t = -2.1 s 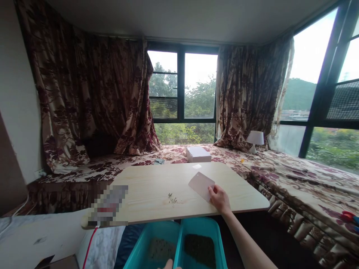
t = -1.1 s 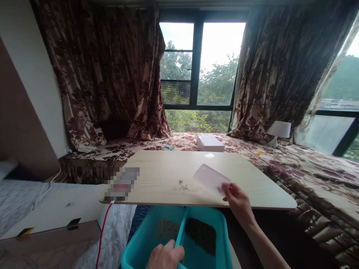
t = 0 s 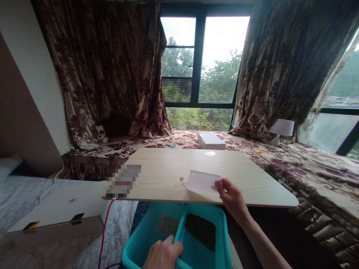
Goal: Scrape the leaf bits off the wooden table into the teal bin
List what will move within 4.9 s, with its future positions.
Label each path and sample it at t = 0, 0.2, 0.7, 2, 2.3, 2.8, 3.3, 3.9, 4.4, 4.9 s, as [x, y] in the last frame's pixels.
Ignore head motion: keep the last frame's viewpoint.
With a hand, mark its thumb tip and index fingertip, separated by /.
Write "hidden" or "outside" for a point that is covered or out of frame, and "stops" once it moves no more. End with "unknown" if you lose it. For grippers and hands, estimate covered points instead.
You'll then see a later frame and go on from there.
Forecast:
white plastic scraper card: [204, 184] [204, 182] [203, 182] [214, 182] [212, 181] [210, 184] [210, 187] [203, 192] [202, 188] [198, 190]
teal two-compartment bin: [178, 238] [173, 238] [171, 238] [171, 237] [173, 238] [195, 239] stops
left hand: [180, 263]/[177, 263] outside/[173, 261] outside/[170, 261] [174, 267]/[168, 258] [176, 266]/[173, 259] outside/[194, 264] outside/[195, 266] outside/[195, 264] outside/[195, 265] outside/[194, 259]
right hand: [216, 182]/[214, 185] [215, 181]/[214, 184] [214, 179]/[215, 186] [224, 182]/[224, 185] [221, 180]/[222, 185] [220, 183]/[221, 189] [220, 188]/[221, 195] [214, 189]/[215, 195] [212, 186]/[214, 192] [209, 189]/[210, 195]

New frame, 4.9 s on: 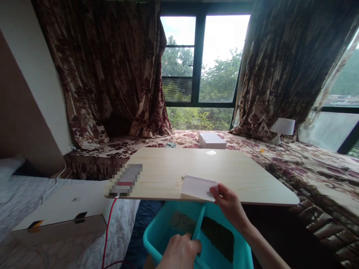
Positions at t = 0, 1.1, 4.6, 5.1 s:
white plastic scraper card: [199, 188] [210, 173] [201, 175] [207, 177]
teal two-compartment bin: [196, 237] [181, 236] hidden hidden
left hand: outside/[196, 256] outside/[182, 258] unknown
right hand: [210, 187]/[211, 194] [219, 173]/[219, 174] [211, 172]/[217, 180] [216, 174]/[220, 182]

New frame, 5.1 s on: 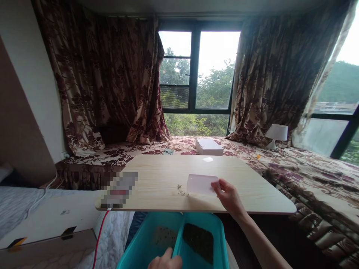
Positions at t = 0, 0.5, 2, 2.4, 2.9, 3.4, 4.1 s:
white plastic scraper card: [203, 185] [198, 185] [200, 186] [205, 187] [204, 187] [206, 191] [206, 198]
right hand: [212, 182]/[216, 189] [208, 182]/[213, 190] [210, 181]/[212, 188] [214, 183]/[216, 189] [212, 181]/[220, 190] [214, 185]/[221, 193] [213, 187]/[220, 196]

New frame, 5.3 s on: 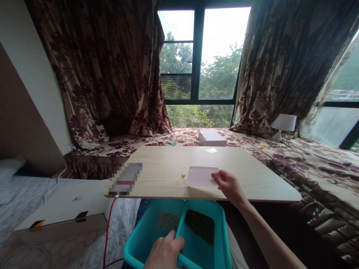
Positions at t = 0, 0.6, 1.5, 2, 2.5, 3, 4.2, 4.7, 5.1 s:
white plastic scraper card: [203, 177] [200, 182] [200, 178] [197, 177] [191, 176] [199, 185] [206, 181] [203, 179] [200, 179]
teal two-compartment bin: [179, 234] [177, 235] [187, 235] [182, 235] [164, 232] [163, 233] [197, 236] stops
left hand: outside/[180, 257] [179, 266]/[178, 258] outside/[188, 257] [184, 268]/[181, 259] [168, 258]/[163, 254] [169, 262]/[162, 256] outside/[199, 260] stops
right hand: [211, 172]/[216, 180] [208, 175]/[217, 183] [209, 175]/[211, 181] [207, 174]/[210, 180] [200, 174]/[203, 180] [209, 178]/[213, 184] [216, 179]/[217, 186] [213, 177]/[213, 182] [211, 177]/[211, 182]

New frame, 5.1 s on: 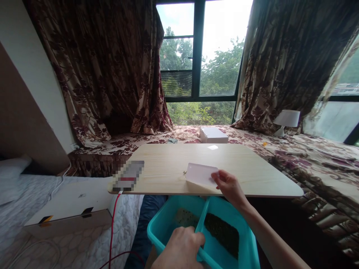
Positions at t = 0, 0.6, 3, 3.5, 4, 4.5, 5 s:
white plastic scraper card: [202, 176] [204, 185] [219, 169] [218, 169] [218, 168] [217, 169] [204, 168]
teal two-compartment bin: [199, 230] [199, 230] hidden hidden hidden [188, 230] [187, 227]
right hand: [212, 173]/[213, 179] [215, 181]/[217, 187] [227, 168]/[227, 171] [227, 168]/[227, 170] [227, 168]/[225, 166] [227, 170]/[225, 168] [214, 171]/[212, 171]

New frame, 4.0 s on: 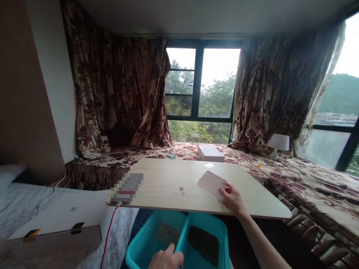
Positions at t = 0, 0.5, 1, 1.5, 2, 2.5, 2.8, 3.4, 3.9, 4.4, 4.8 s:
white plastic scraper card: [213, 185] [211, 186] [199, 184] [197, 188] [202, 185] [201, 186] [201, 187] [200, 187] [199, 187] [199, 188] [195, 189]
teal two-compartment bin: hidden [181, 248] [181, 247] [181, 246] [179, 248] [180, 247] [180, 248] [180, 247] [174, 244] [170, 242] [165, 240]
right hand: [220, 186]/[219, 184] [220, 187]/[219, 186] [208, 187]/[207, 187] [206, 188]/[204, 188] [211, 187]/[209, 187] [210, 188]/[208, 188] [210, 188]/[208, 188] [209, 188]/[208, 189] [209, 187]/[208, 189] [209, 186]/[208, 188] [204, 185]/[205, 191]

